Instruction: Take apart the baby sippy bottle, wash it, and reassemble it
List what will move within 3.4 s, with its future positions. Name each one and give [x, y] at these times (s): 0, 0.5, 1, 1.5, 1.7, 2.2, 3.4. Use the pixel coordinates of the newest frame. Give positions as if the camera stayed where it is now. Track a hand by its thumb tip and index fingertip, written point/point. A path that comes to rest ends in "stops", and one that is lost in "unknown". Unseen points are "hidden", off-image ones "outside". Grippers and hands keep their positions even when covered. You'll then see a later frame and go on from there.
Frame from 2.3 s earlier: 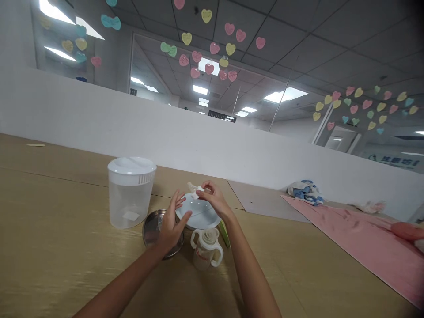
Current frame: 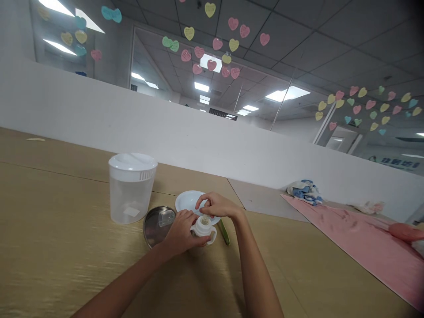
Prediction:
clear dome bottle cap: [166, 220] [166, 220] [166, 220] [177, 207] [181, 201] [205, 203] [204, 222]
left hand: [209, 237]/[203, 222] [210, 238]/[201, 227] [190, 212]/[193, 216] unknown
right hand: [201, 214]/[198, 210] [196, 225]/[197, 211] [193, 220]/[200, 215] [191, 202]/[201, 213] [188, 204]/[188, 193] [202, 207]/[201, 196] [178, 219]/[176, 207]

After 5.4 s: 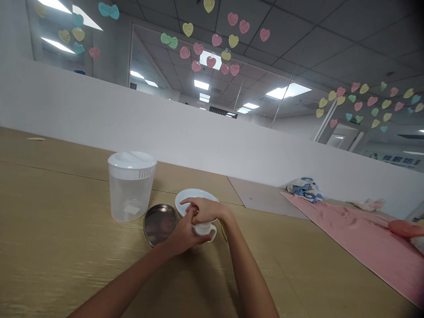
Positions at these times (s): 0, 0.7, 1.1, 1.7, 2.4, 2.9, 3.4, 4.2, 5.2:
white screw collar ring: hidden [203, 226] [203, 223] [203, 223] [203, 225] [203, 225] [202, 225] [203, 224] [202, 205]
clear silicone nipple: hidden [205, 219] [205, 216] [205, 214] hidden hidden hidden hidden [204, 197]
clear dome bottle cap: hidden [207, 218] [208, 206] hidden hidden hidden hidden hidden hidden
right hand: [195, 223]/[179, 205] [195, 218]/[183, 202] [207, 185]/[206, 190] [201, 200]/[201, 206] [198, 225]/[206, 216] [202, 219]/[208, 215] [196, 221]/[208, 216] [200, 222]/[206, 219] [208, 193]/[201, 191]

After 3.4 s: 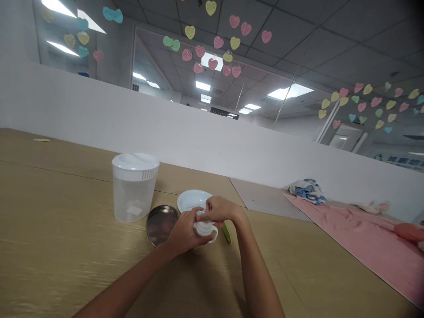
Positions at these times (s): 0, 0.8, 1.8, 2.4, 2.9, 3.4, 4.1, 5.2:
white screw collar ring: [204, 226] [205, 225] [205, 206] [220, 185] [206, 204] [210, 195] [198, 208] [189, 208]
clear silicone nipple: hidden hidden [207, 198] [225, 181] [208, 199] [216, 191] [201, 202] [195, 206]
left hand: [212, 237]/[206, 213] [211, 241]/[207, 216] [210, 240]/[205, 219] [210, 242]/[207, 222] [211, 240]/[208, 221] [211, 240]/[208, 221] [210, 237]/[207, 218] [196, 212]/[192, 209]
right hand: [198, 222]/[211, 217] [202, 223]/[209, 221] [210, 194]/[203, 192] [224, 175]/[224, 177] [207, 191]/[211, 196] [213, 183]/[217, 189] [197, 190]/[198, 201] [193, 207]/[197, 201]

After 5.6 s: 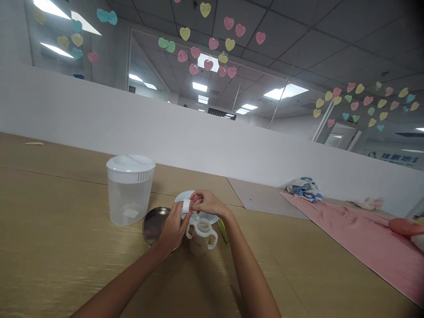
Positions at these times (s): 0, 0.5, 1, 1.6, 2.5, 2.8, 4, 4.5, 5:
white screw collar ring: [186, 206] [188, 207] [187, 206] [186, 207] [178, 201] [186, 210] [190, 213] stops
clear silicone nipple: [193, 204] [194, 204] [195, 204] [195, 207] [210, 210] [207, 207] [200, 212] [200, 212] hidden
translucent pitcher with white lid: [130, 190] [130, 190] [130, 190] [130, 190] [130, 190] [130, 190] hidden hidden [154, 184]
left hand: [190, 212]/[191, 206] [192, 213]/[190, 209] [191, 212]/[192, 209] [189, 211]/[191, 209] [178, 203]/[180, 198] [189, 213]/[189, 205] unknown
right hand: [192, 209]/[190, 202] [192, 209]/[189, 202] [197, 207]/[190, 202] [199, 209]/[192, 201] [205, 208]/[208, 202] [205, 210]/[208, 204] [227, 197]/[224, 198] [238, 218]/[236, 219] [235, 221]/[232, 222]

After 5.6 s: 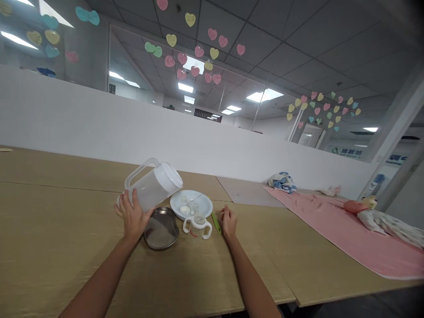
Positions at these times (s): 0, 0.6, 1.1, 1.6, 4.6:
clear sippy bottle with white handles: [197, 228] [188, 229] [188, 230] [189, 230] [193, 230]
translucent pitcher with white lid: [155, 186] [156, 186] [160, 186] [165, 186] [132, 185]
right hand: [226, 208]/[220, 214] [194, 228]/[195, 216] [195, 227]/[195, 217] [197, 227]/[197, 218] [205, 227]/[199, 223]

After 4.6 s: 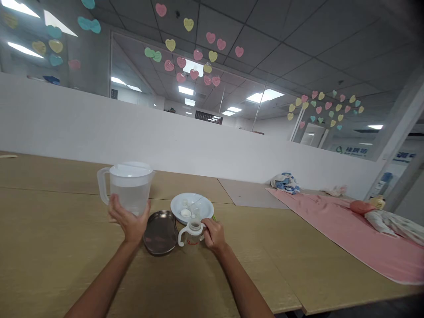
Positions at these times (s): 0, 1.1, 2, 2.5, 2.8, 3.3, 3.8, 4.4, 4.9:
thin wire straw brush: [196, 201] [201, 189] [215, 166] [214, 166] [209, 168] [215, 164] [205, 184] [197, 200] [197, 200]
green-handled bottle brush: [216, 221] [216, 221] [216, 221] [216, 221] [216, 221] [216, 221] [216, 221] [216, 221] [217, 212]
right hand: [206, 231]/[200, 227] [200, 189]/[197, 189] [215, 169]/[212, 167] [213, 171]/[209, 169] [209, 172]/[204, 170] [215, 171]/[209, 168] [212, 189]/[214, 176] [211, 196]/[212, 187] [224, 225]/[223, 221]

